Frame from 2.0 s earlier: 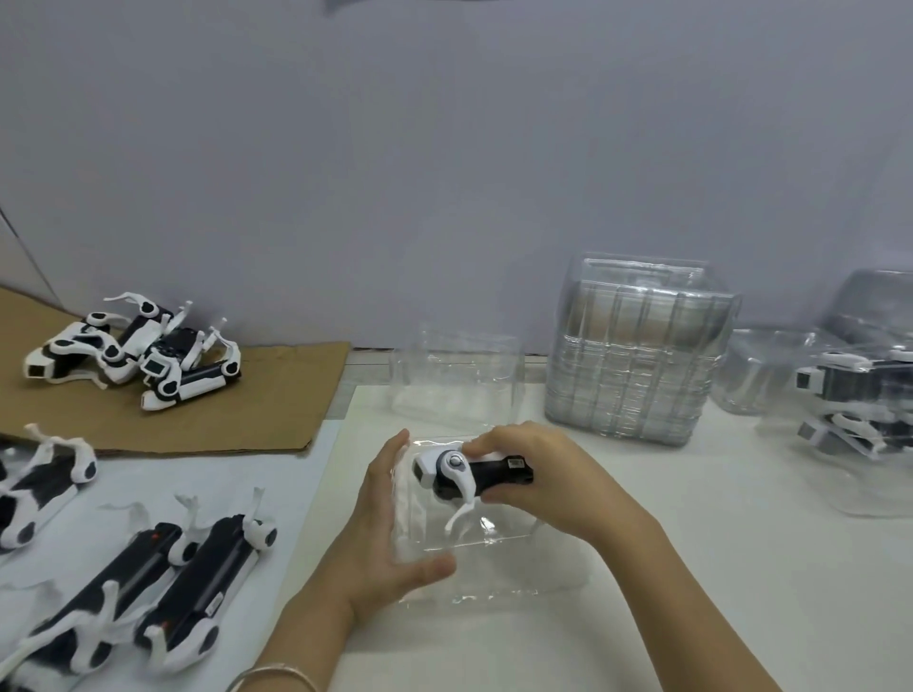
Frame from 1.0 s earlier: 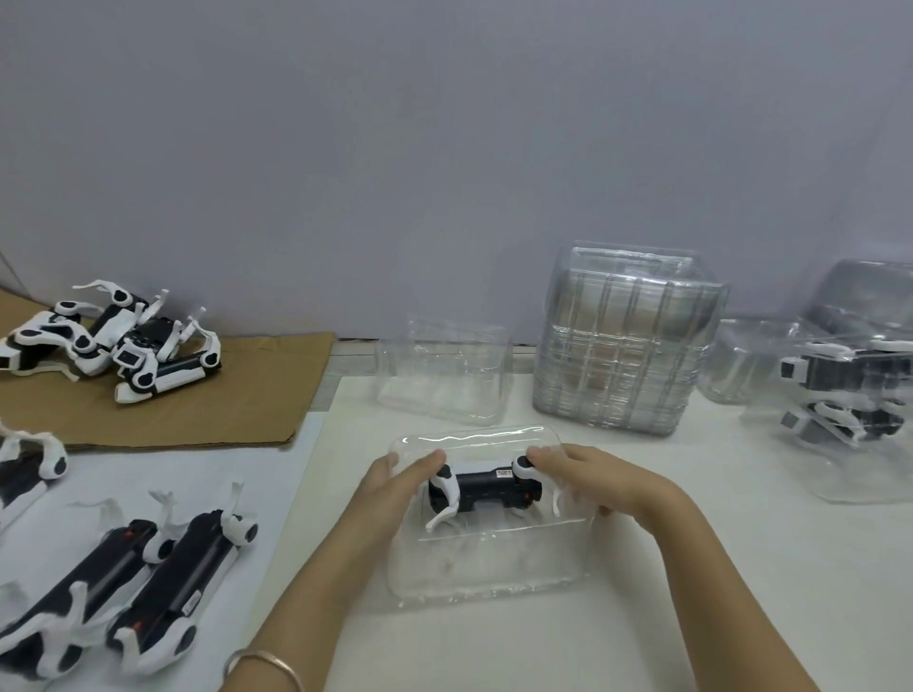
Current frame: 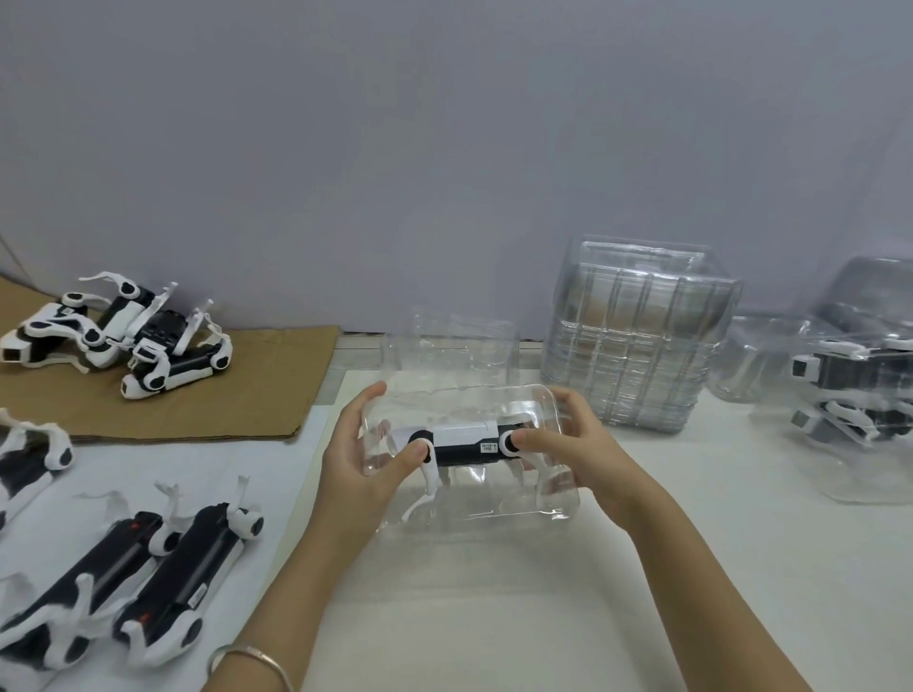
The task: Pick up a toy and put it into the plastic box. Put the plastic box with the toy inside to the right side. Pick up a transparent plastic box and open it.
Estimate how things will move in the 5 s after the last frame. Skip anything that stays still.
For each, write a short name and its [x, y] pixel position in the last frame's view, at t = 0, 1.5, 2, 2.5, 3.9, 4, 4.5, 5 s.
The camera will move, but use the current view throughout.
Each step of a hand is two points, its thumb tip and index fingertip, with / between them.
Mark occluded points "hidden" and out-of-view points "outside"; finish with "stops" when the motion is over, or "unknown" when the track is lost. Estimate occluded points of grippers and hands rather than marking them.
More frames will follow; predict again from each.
black and white robot dog toy: [465, 445] hidden hidden outside hidden hidden hidden hidden
clear plastic tray: [468, 462] hidden hidden outside hidden hidden hidden hidden
clear plastic tray: hidden hidden hidden hidden [671, 138] [681, 140] [612, 325] [562, 344]
small bunch of nested clear trays: hidden hidden hidden hidden [658, 152] [667, 156] [598, 340] [551, 359]

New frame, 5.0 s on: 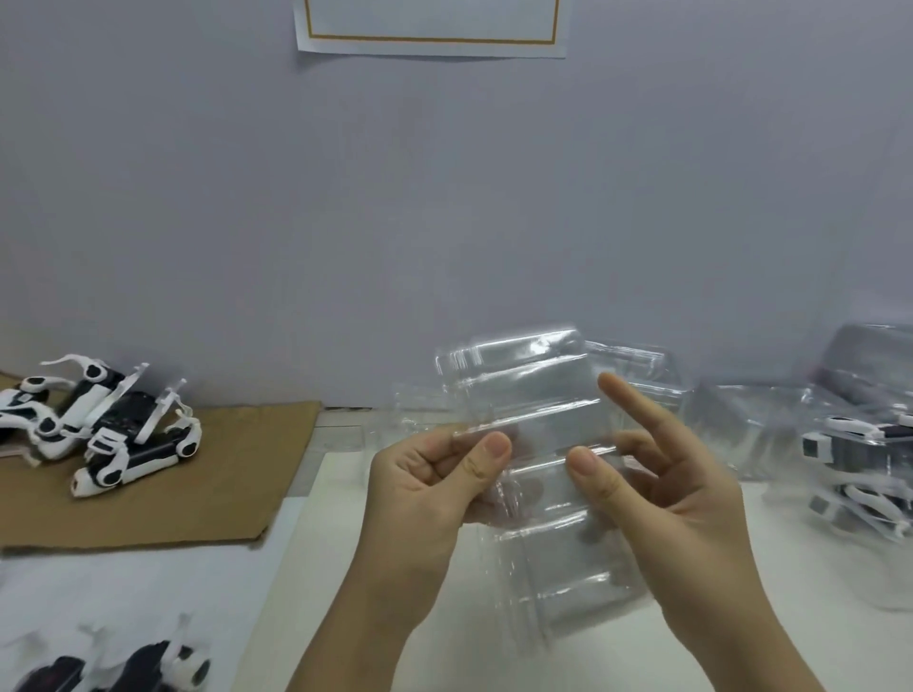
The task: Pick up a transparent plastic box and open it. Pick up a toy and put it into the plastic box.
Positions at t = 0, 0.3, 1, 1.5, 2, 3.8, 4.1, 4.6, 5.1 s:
black and white robot dog toy: [140, 458] [140, 458] [140, 458] [140, 458] [140, 458] hidden hidden hidden [466, 458]
clear plastic tray: [549, 478] [559, 481] [560, 509] [677, 450] [524, 627] stops
small bunch of nested clear trays: [539, 482] [549, 481] [542, 508] [439, 439] [421, 375] hidden hidden hidden hidden
left hand: [513, 448]/[522, 428] [522, 443]/[530, 432] [520, 468]/[533, 450] [396, 420]/[408, 409] [378, 391]/[385, 378] unknown
right hand: [570, 477]/[600, 376] [617, 479]/[621, 368] [526, 545]/[604, 400] [647, 492]/[722, 360] [540, 540]/[604, 371] unknown

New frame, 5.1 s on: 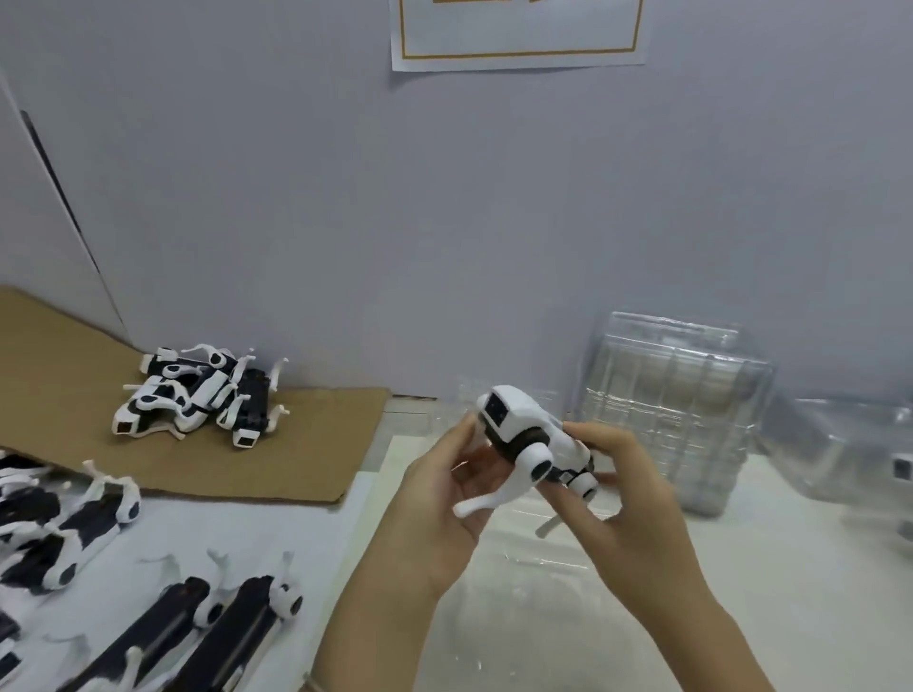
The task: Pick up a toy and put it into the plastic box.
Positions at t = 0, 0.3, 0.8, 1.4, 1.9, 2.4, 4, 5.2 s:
black and white robot dog toy: [534, 442] [552, 420] [549, 458] [627, 436] [549, 503] [546, 554] [556, 524] [675, 612]
clear plastic tray: [525, 614] [525, 614] [525, 614] [595, 611] [579, 612] [560, 607] [575, 551] [735, 651]
left hand: [477, 420]/[504, 440] [501, 410]/[513, 437] [525, 447]/[533, 459] [525, 599]/[512, 478] [529, 621]/[503, 486] [534, 620]/[494, 476] [523, 502]/[492, 442] [540, 543]/[557, 523]
right hand: [536, 486]/[559, 429] [553, 472]/[558, 414] [562, 499]/[552, 425] [613, 462]/[631, 396] [561, 518]/[532, 466] [544, 552]/[513, 514] [594, 519]/[626, 459] outside/[546, 559]

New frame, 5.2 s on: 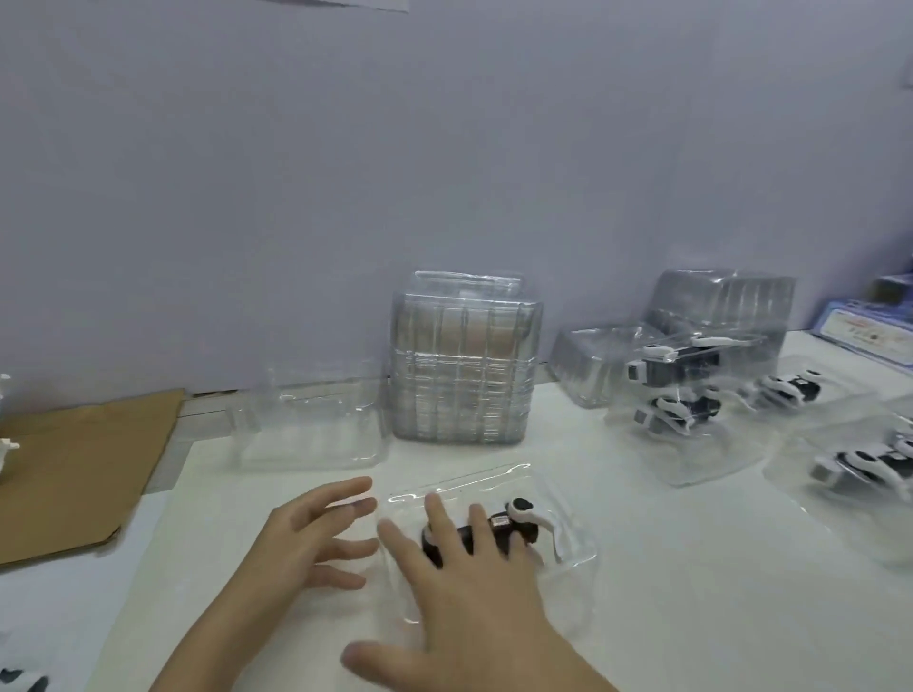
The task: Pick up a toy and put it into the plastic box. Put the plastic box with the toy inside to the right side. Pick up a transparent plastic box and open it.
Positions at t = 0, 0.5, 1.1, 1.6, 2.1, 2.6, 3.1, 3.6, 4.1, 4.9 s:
black and white robot dog toy: [481, 534] [698, 491] [889, 453] [889, 453] hidden hidden hidden hidden hidden hidden
clear plastic tray: [488, 556] [701, 515] [884, 479] hidden hidden hidden hidden hidden hidden hidden

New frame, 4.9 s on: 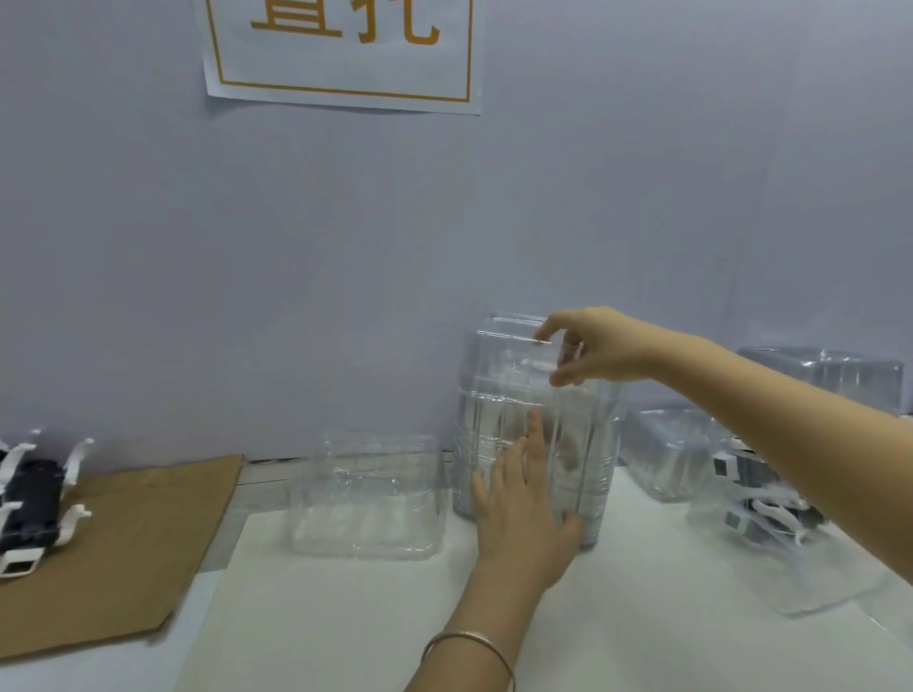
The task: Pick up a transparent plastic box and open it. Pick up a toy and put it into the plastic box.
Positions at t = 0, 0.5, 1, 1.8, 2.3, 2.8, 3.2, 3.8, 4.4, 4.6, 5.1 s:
black and white robot dog toy: [31, 511] [31, 511] [31, 511] [31, 511] [158, 506] [312, 500] [464, 494] [480, 527] [417, 622] [426, 634] [438, 661]
clear plastic tray: [545, 364] [542, 381] [551, 238] hidden hidden [426, 621] [426, 621] [441, 660] outside outside [442, 681]
left hand: [571, 498]/[524, 413] [543, 505]/[518, 421] [540, 520]/[526, 421] unknown
right hand: [550, 378]/[532, 345] [549, 374]/[531, 359] [596, 246]/[584, 215] unknown

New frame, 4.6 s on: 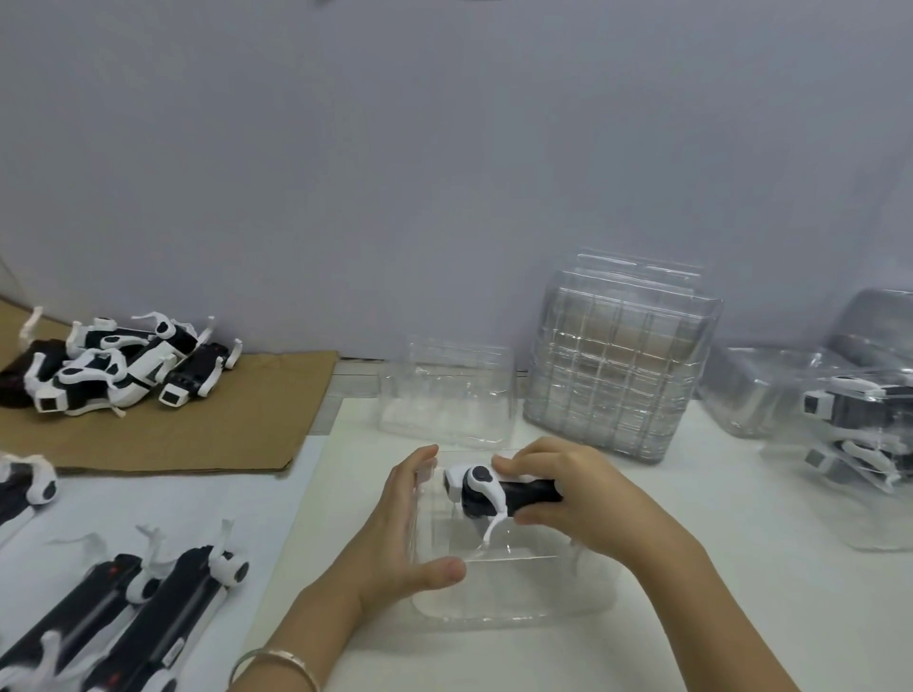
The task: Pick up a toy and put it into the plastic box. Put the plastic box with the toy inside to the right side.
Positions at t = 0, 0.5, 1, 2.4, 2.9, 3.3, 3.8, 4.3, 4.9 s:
black and white robot dog toy: [502, 494] [516, 509] [482, 431] [527, 513] [679, 520] [847, 528] outside stops
clear plastic tray: [514, 545] [511, 535] [478, 439] [523, 541] [672, 544] [833, 548] outside stops
left hand: [477, 568]/[441, 441] [462, 514]/[424, 425] [443, 433]/[393, 363] [387, 473]/[416, 467] unknown
right hand: [511, 510]/[486, 456] [556, 463]/[573, 423] [521, 430]/[554, 371] [426, 617]/[432, 524] unknown

